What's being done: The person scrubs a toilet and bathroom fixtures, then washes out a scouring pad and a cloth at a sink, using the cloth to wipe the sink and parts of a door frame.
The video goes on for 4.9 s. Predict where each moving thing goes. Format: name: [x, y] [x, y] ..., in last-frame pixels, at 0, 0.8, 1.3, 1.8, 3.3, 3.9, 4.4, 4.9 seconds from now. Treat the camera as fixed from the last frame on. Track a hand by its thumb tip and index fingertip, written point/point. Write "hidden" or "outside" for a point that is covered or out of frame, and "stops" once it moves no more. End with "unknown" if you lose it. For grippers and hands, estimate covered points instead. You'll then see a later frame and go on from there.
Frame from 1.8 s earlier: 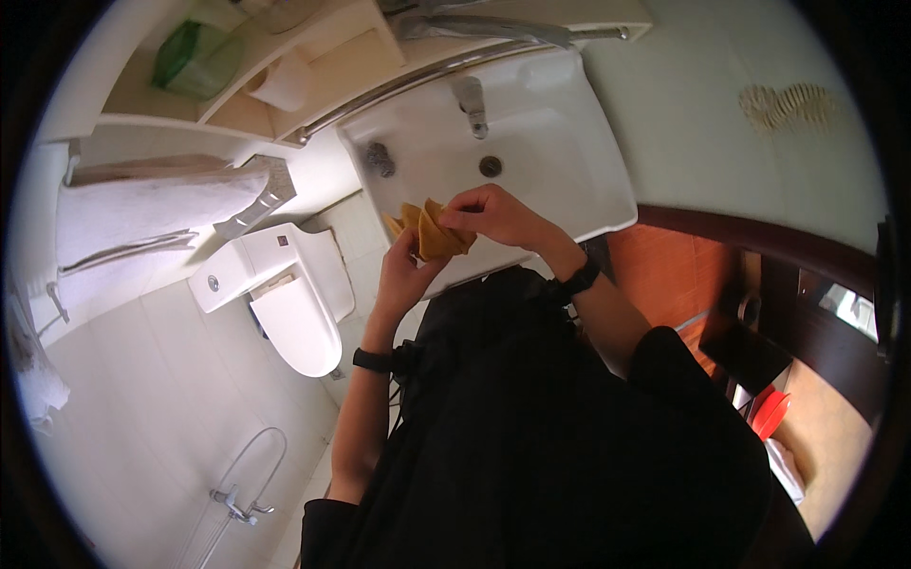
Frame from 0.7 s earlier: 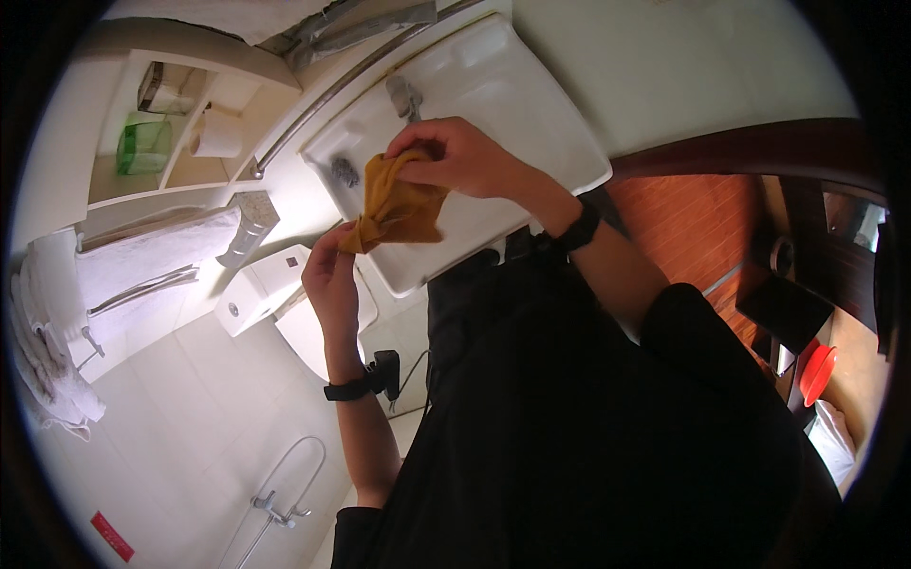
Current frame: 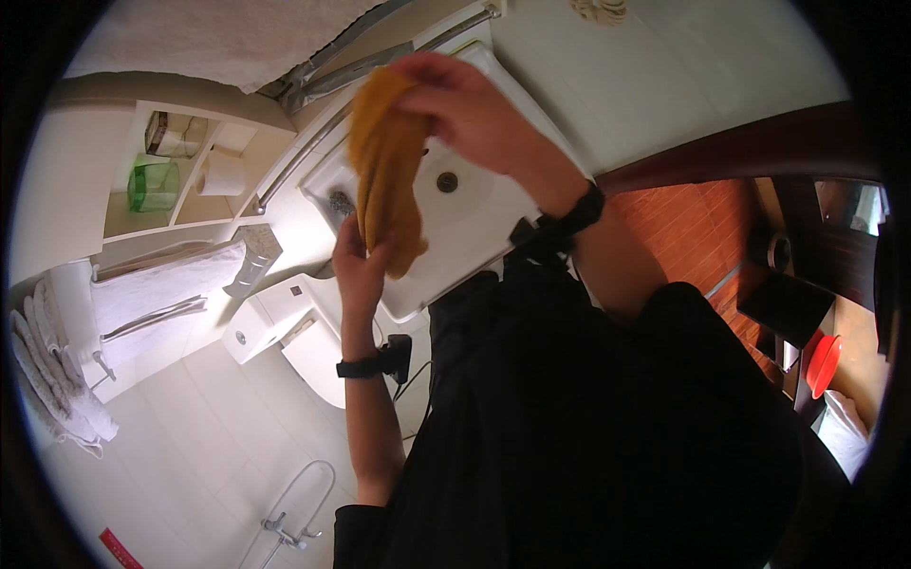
yellow cloth: [387, 168] [370, 213] [346, 221] [377, 241] hidden [386, 191] [425, 238] [409, 185]
left hand: [387, 236]/[369, 208] [343, 247]/[321, 230] [338, 232]/[333, 218] [374, 234]/[378, 220] [397, 210]/[407, 194] [411, 214]/[405, 211] [451, 251]/[432, 248] [396, 187]/[395, 173]
right hand: [402, 105]/[387, 74] [396, 211]/[375, 186] [367, 190]/[352, 187] [405, 210]/[364, 204] [411, 243]/[436, 224] [433, 194]/[389, 179] [430, 224]/[417, 220] [415, 209]/[424, 196]

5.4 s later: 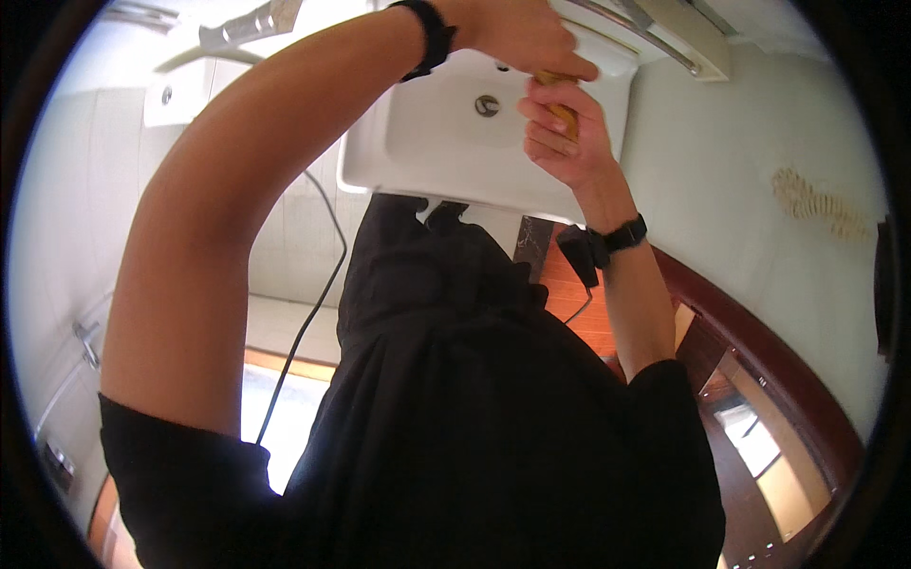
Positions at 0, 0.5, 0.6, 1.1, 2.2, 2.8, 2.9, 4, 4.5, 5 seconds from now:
yellow cloth: [559, 100] [517, 111] [492, 104] [491, 164] [567, 109] [519, 124] [519, 122] [514, 115] [509, 136] [510, 138]
left hand: [558, 68]/[572, 66] [490, 109]/[503, 89] [485, 117]/[485, 101] [500, 191]/[491, 192] [541, 108]/[558, 98] [369, 112]/[366, 78] [369, 114]/[362, 80] [362, 125]/[349, 89] stops
right hand: [533, 88]/[554, 106] [509, 125]/[515, 106] [518, 140]/[534, 98] [499, 154]/[494, 144] [533, 137]/[539, 129] [516, 142]/[533, 123] [517, 142]/[534, 120] [511, 113]/[533, 104] [504, 123]/[515, 114] [511, 155]/[517, 119]

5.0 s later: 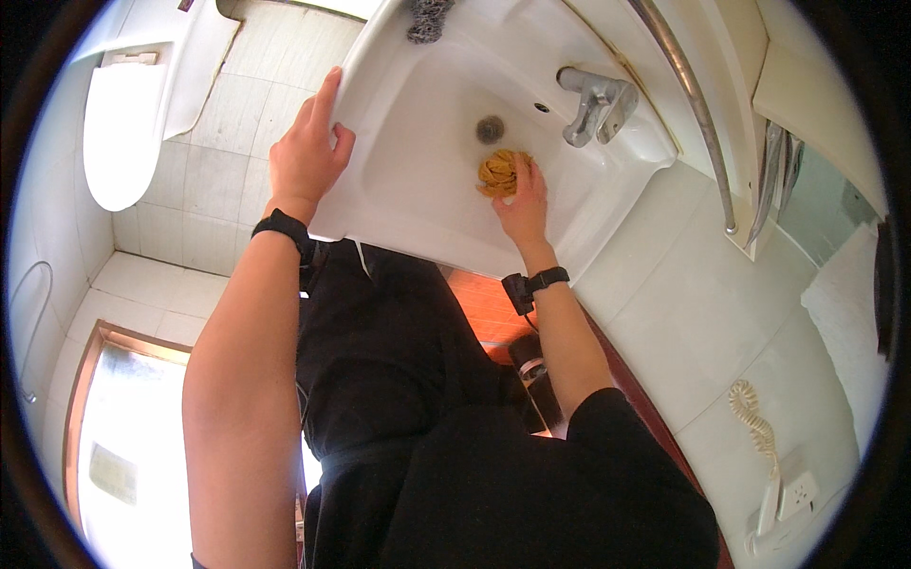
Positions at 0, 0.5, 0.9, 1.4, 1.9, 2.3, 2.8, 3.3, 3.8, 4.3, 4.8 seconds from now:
yellow cloth: [501, 174] [482, 196] [507, 215] [531, 200] [599, 239] [617, 218] [626, 271] [649, 250] [661, 250] [639, 229] [605, 236]
left hand: [336, 128]/[337, 70] [340, 124]/[336, 73] [349, 118]/[340, 68] [544, 205]/[530, 188] [654, 275]/[641, 255] [693, 247]/[665, 185] [471, 209]/[471, 156] [621, 258]/[615, 222] [738, 217]/[705, 225] [699, 221]/[675, 200] [613, 218]/[597, 195]
right hand: [495, 192]/[519, 155] [486, 192]/[498, 193] [522, 220]/[507, 217] [540, 201]/[512, 192] [562, 226]/[562, 202] [580, 229]/[586, 199] [622, 295]/[648, 228] [670, 284]/[689, 237] [663, 277]/[647, 222] [666, 227]/[624, 208] [644, 271]/[637, 205]

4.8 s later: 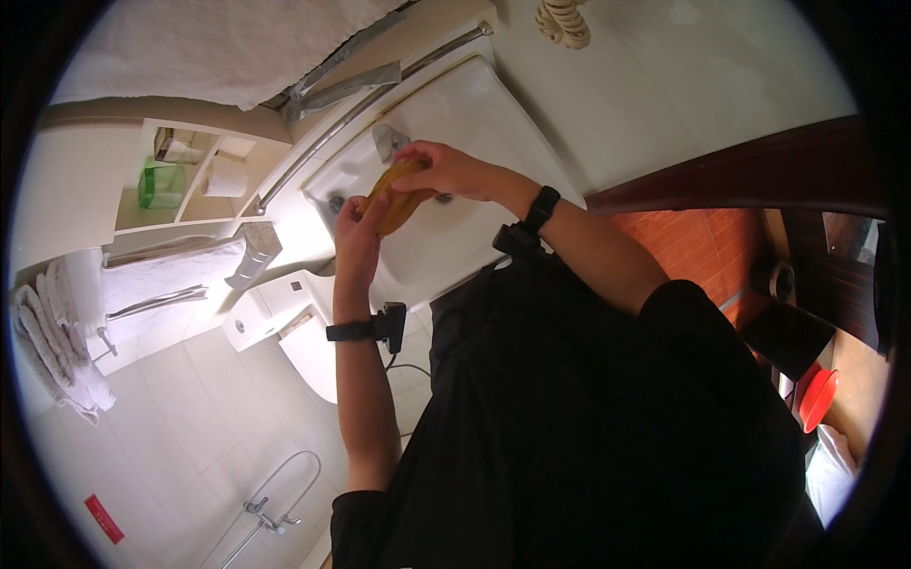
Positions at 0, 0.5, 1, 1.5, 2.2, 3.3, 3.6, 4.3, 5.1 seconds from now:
yellow cloth: [394, 196] [405, 213] [391, 210] [409, 261] [416, 211] [411, 198] [409, 193] [415, 247] [420, 232]
left hand: [376, 194]/[375, 196] [414, 221]/[402, 189] [407, 218]/[406, 206] [431, 246]/[430, 240] [411, 226]/[408, 205] [427, 211]/[395, 189] [407, 203]/[396, 198] [411, 217]/[437, 229] [447, 240]/[441, 231]
right hand: [396, 184]/[394, 165] [408, 216]/[394, 203] [422, 206]/[377, 179] [412, 229]/[373, 234] [435, 229]/[440, 224] [413, 172]/[421, 199] [409, 171]/[412, 190] [423, 225]/[404, 218] [432, 228]/[422, 221]

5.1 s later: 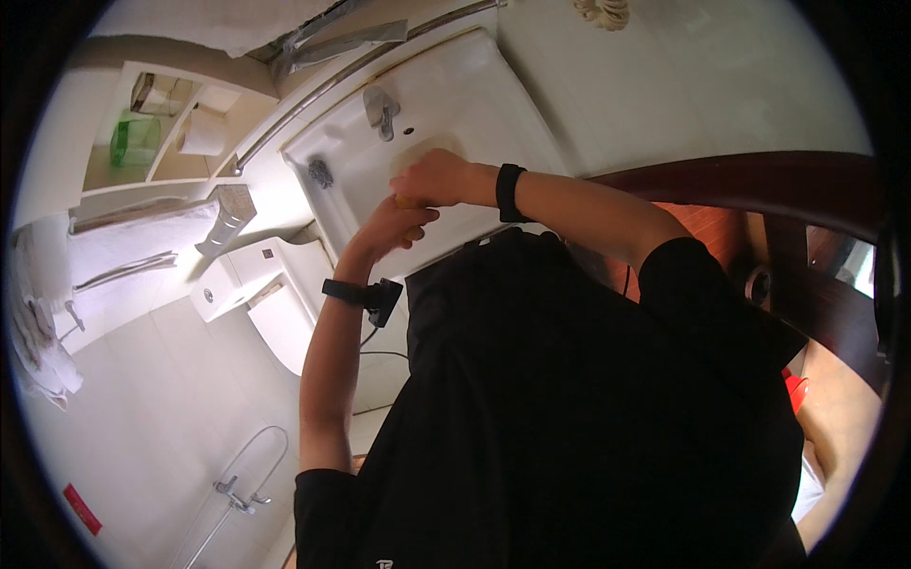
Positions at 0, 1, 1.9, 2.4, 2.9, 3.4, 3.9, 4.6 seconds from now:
yellow cloth: [406, 202] [403, 172] [435, 238] [406, 211] [413, 217] [427, 184] [435, 79] [489, 96]
left hand: [435, 211]/[427, 202] [388, 151]/[392, 140] [460, 251]/[442, 253] [412, 226]/[406, 220] [400, 198]/[419, 182] [457, 209]/[436, 182] [369, 238]/[355, 229] [338, 253]/[347, 263]
right hand: [418, 198]/[408, 191] [382, 174]/[395, 171] [430, 226]/[413, 228] [413, 208]/[413, 202] [402, 215]/[407, 216] [438, 188]/[443, 170] [430, 98]/[439, 78] [509, 103]/[499, 95]

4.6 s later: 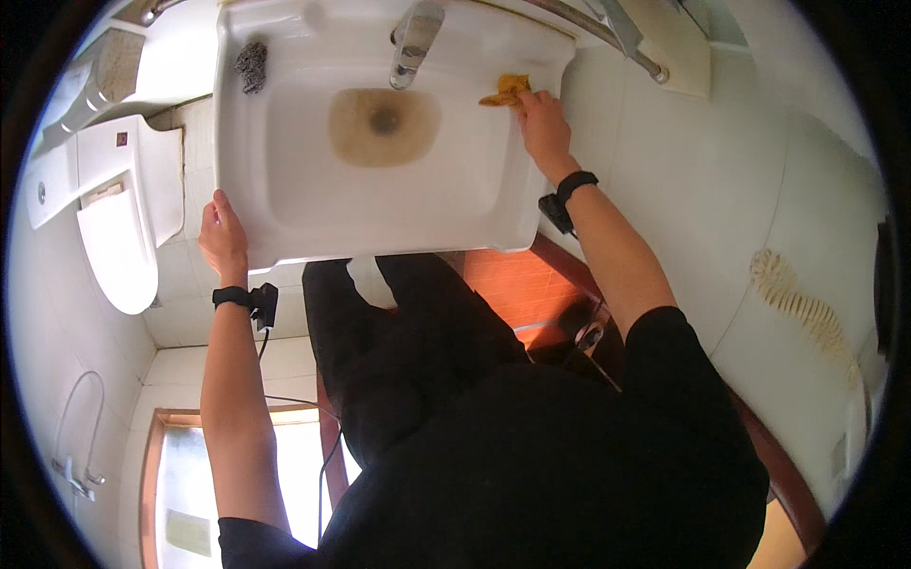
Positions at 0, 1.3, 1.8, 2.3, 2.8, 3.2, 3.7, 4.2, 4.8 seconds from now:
yellow cloth: [508, 91] [248, 195] [454, 169] [442, 168] [291, 168] [288, 161] [501, 106] [533, 123] [472, 243]
left hand: [220, 189]/[223, 201] [216, 185]/[235, 202] [223, 191]/[240, 210] [223, 188]/[240, 207] [221, 193]/[237, 211] [222, 192]/[238, 213] [220, 199]/[237, 222] [221, 201]/[236, 223] [220, 190]/[231, 195]
right hand: [524, 114]/[520, 98] [269, 214]/[263, 203] [470, 179]/[466, 167] [460, 178]/[461, 172] [284, 144]/[307, 149] [292, 194]/[304, 171] [524, 106]/[527, 90] [536, 136]/[533, 129] [481, 254]/[487, 242]

